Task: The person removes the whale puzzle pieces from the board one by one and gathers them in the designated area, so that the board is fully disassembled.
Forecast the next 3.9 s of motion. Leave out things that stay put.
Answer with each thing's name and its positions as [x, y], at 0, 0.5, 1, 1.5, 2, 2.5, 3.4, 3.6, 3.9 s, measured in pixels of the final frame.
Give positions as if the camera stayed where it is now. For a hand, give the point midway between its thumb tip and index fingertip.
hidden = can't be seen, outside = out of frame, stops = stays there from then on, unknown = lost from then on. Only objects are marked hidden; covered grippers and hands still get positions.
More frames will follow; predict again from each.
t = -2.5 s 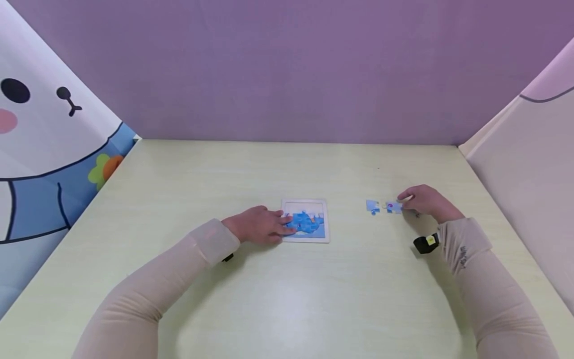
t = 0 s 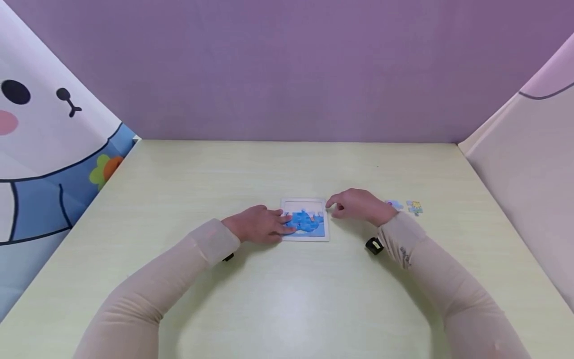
left hand: [287, 234] [287, 235] [290, 233] [298, 234] stops
right hand: [329, 213] [320, 217] [318, 218] [318, 218] [318, 218] [319, 219] [320, 216] [323, 215] [330, 214]

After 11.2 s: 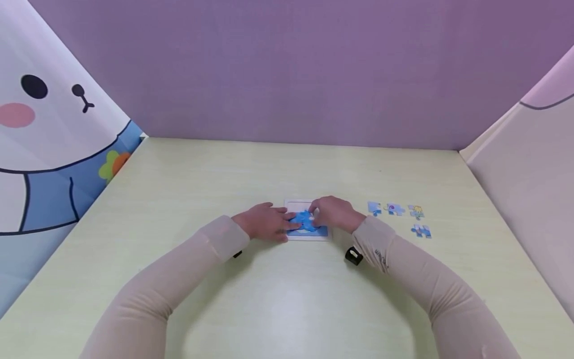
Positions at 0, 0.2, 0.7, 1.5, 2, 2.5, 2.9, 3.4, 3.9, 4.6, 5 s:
bright blue cross-shaped puzzle piece: [306, 218] [306, 218] [305, 216] [306, 216] [317, 215] [340, 217] [366, 219] [397, 224] [406, 228] stops
right hand: [308, 220] [309, 219] [308, 214] [308, 214] [318, 213] [343, 214] [370, 216] [400, 221] [409, 224] stops

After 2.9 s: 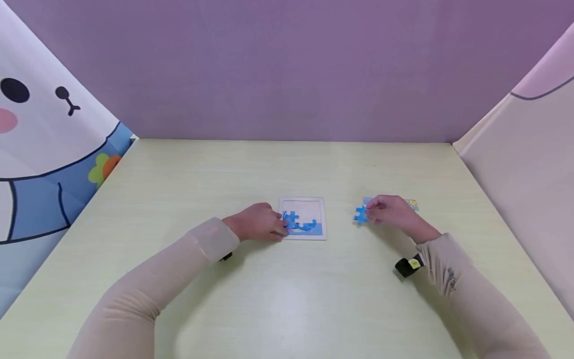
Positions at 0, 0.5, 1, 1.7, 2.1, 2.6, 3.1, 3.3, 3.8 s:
bright blue cross-shaped puzzle piece: [361, 215] [391, 220] [401, 223] [400, 224] [399, 223] stops
right hand: [365, 212] [395, 216] [404, 219] [403, 219] stops

